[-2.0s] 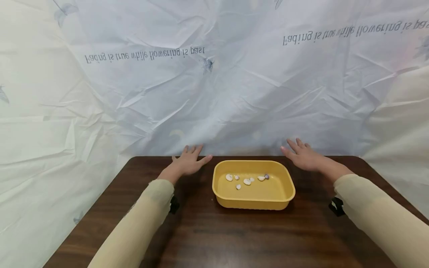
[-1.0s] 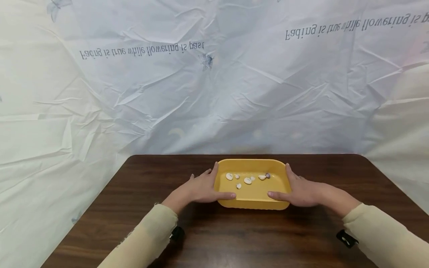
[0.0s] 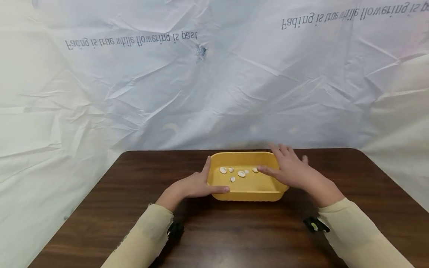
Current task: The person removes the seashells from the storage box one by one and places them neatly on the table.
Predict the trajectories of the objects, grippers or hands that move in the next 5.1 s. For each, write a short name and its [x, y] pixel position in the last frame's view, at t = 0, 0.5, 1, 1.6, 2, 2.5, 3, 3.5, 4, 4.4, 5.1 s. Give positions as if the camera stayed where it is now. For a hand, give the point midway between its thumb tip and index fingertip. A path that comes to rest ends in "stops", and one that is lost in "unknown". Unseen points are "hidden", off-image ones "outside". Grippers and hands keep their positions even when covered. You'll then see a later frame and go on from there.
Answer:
small white seashell: [233, 179] [233, 179] [233, 179] [234, 172] [236, 167] [237, 162] [222, 193] [220, 218] [222, 220] stops
right hand: [264, 156] [232, 169] [235, 177] [231, 184] [234, 182] [238, 166] [223, 198] [219, 222] [221, 224] [220, 226] [217, 199]

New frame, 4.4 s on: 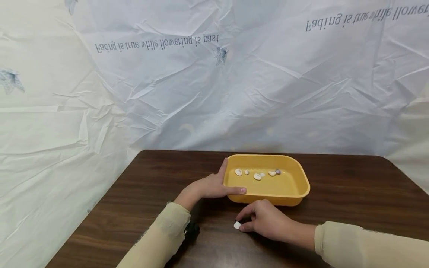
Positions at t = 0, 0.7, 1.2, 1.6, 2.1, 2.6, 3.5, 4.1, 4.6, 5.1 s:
large white seashell: [257, 176] [257, 176] [257, 176] [257, 176] [257, 176] [257, 176] [257, 178] [252, 171] [250, 161] [255, 174]
right hand: [237, 229] [235, 201] [246, 175] [250, 167] [255, 169] [261, 176] [257, 182] [251, 175] [248, 165] [254, 180]

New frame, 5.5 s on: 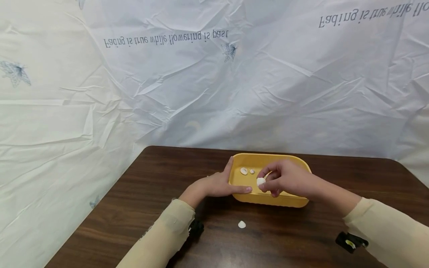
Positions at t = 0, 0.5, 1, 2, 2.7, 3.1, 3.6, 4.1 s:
large white seashell: [261, 182] [262, 190] [261, 195] [262, 211] [258, 212] [260, 214] [254, 223] [251, 228]
right hand: [260, 187] [261, 194] [260, 202] [260, 217] [258, 217] [261, 221] [254, 230] [251, 234]

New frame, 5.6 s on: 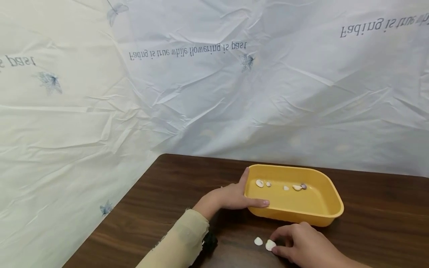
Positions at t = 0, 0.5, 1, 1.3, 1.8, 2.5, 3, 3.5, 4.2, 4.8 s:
small white seashell: [286, 188] [286, 188] hidden hidden hidden [286, 189] [286, 192] [286, 192] [289, 186] [295, 222]
right hand: [273, 252] [267, 236] [273, 187] [279, 181] [284, 184] [290, 194] [289, 194] [289, 195] [290, 191] [297, 227]

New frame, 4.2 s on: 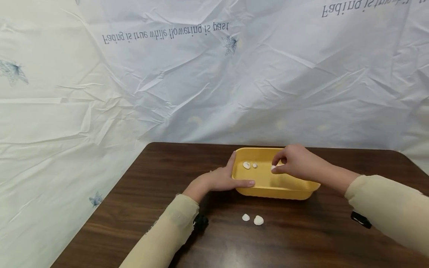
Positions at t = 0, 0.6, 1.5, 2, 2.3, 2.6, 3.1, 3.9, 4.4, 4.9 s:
small white seashell: [273, 167] [280, 200] [275, 220] [271, 218] stops
large white seashell: [281, 166] [281, 166] [281, 166] [281, 166] [281, 166] [281, 166] [281, 166] [280, 166] [265, 172] [264, 171]
right hand: [274, 173] [280, 206] [275, 228] [271, 225] [271, 225] [268, 221] [268, 177] [281, 169] [267, 178] [268, 175]

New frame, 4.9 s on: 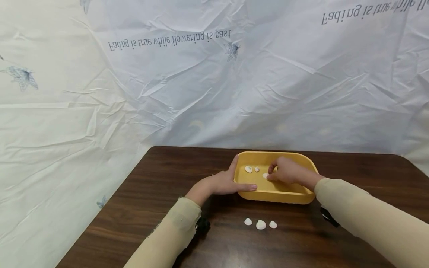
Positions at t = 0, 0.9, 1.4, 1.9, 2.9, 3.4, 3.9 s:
large white seashell: [266, 176] [263, 173] [266, 160] [276, 168] [288, 209] [287, 222] [285, 227]
right hand: [270, 180] [265, 176] [269, 164] [278, 173] [289, 214] [288, 228] [287, 231]

